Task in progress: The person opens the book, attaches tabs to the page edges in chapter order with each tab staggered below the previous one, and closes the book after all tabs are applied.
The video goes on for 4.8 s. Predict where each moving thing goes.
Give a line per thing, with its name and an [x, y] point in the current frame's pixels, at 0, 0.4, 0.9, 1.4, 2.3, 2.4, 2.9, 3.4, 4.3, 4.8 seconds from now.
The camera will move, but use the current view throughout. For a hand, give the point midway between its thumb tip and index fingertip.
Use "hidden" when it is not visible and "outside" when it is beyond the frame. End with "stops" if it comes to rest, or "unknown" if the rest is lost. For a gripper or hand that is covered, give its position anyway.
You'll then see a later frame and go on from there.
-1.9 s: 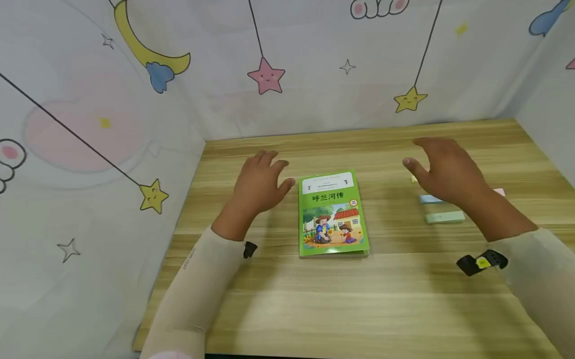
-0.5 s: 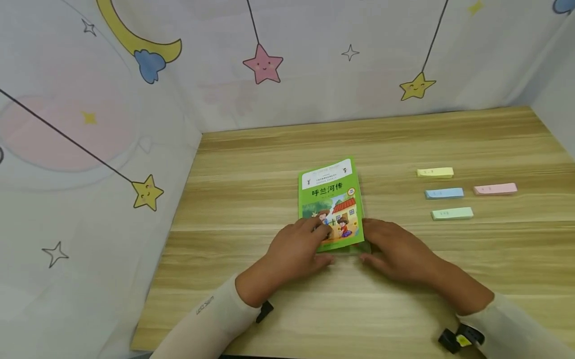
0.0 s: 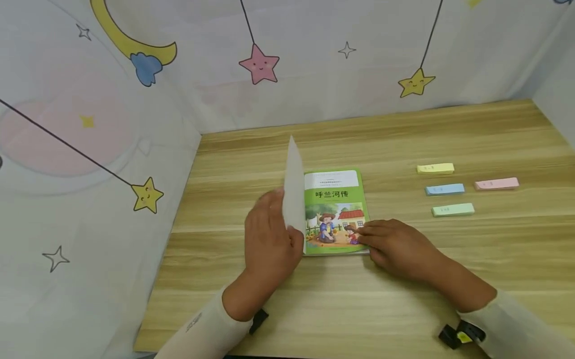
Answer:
green-covered paperback book: [329, 211] [313, 211] [311, 210] [312, 209] [309, 209] [310, 210] stops
left hand: [281, 209] [296, 236] [317, 241] [294, 211] [299, 220] [288, 211] [305, 247] [300, 214] [314, 252] [315, 252]
right hand: [357, 242] [363, 242] [369, 236] [361, 246] [359, 244] [360, 244] [360, 244] [343, 235] [353, 240] [460, 175]

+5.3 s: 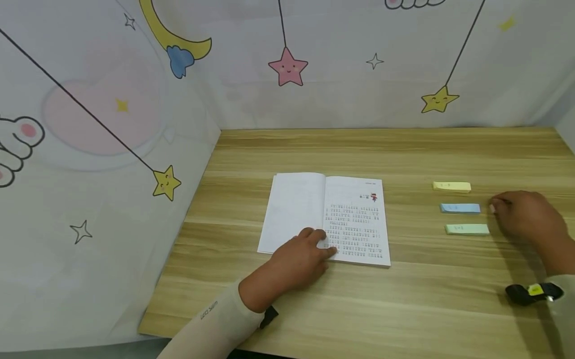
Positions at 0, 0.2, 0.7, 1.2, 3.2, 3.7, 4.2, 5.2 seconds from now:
single pink sticky tab: [497, 208] [494, 208] [493, 208] [494, 209] [495, 206] [436, 191] [403, 184] [384, 181]
right hand: [485, 201] [486, 202] [486, 205] [487, 206] [488, 204] [424, 189] [393, 181] [374, 179]

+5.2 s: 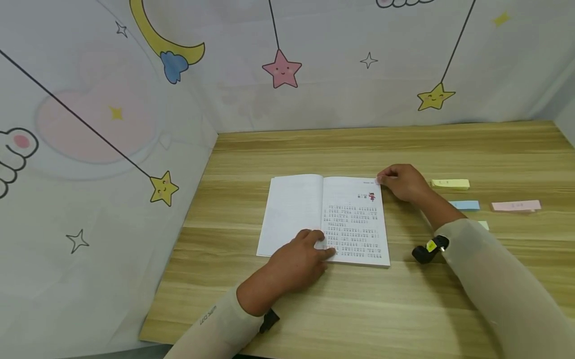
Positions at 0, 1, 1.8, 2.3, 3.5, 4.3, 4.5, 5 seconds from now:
single pink sticky tab: [381, 181] [380, 180] [379, 180] [379, 180] [268, 178] stops
right hand: [372, 179] [370, 180] [371, 178] [371, 183] [377, 241] [361, 233] [349, 235] [335, 248]

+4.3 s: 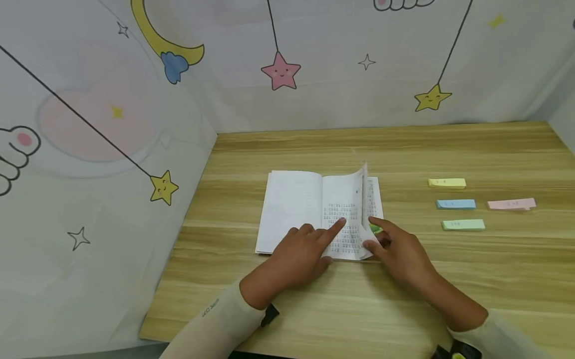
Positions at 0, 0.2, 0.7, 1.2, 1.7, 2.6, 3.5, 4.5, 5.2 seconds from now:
left hand: [332, 240] [338, 240] [321, 231] [283, 232] [322, 239] [313, 226] [312, 224] [315, 223] [308, 222]
right hand: [360, 232] [348, 233] [334, 246] [373, 230] [361, 231] [362, 229] [362, 229] [345, 234] [372, 227]

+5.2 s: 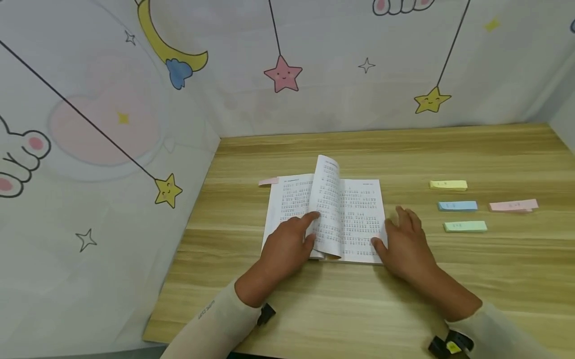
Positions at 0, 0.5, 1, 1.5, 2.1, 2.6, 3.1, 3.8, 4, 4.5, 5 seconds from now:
right hand: [373, 229] [330, 256] [373, 230] [357, 234] [333, 265] [376, 232] [371, 234] [364, 233] [370, 233] [338, 253] [366, 234]

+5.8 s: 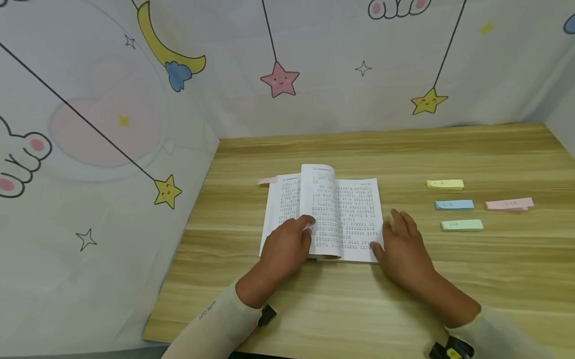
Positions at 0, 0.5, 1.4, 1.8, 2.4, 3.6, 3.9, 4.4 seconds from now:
left hand: [308, 226] [314, 226] [303, 228] [305, 236] [294, 235] [326, 257] stops
right hand: [373, 234] [331, 256] [369, 234] [331, 260] [372, 220] [369, 243] [391, 219] [437, 177]

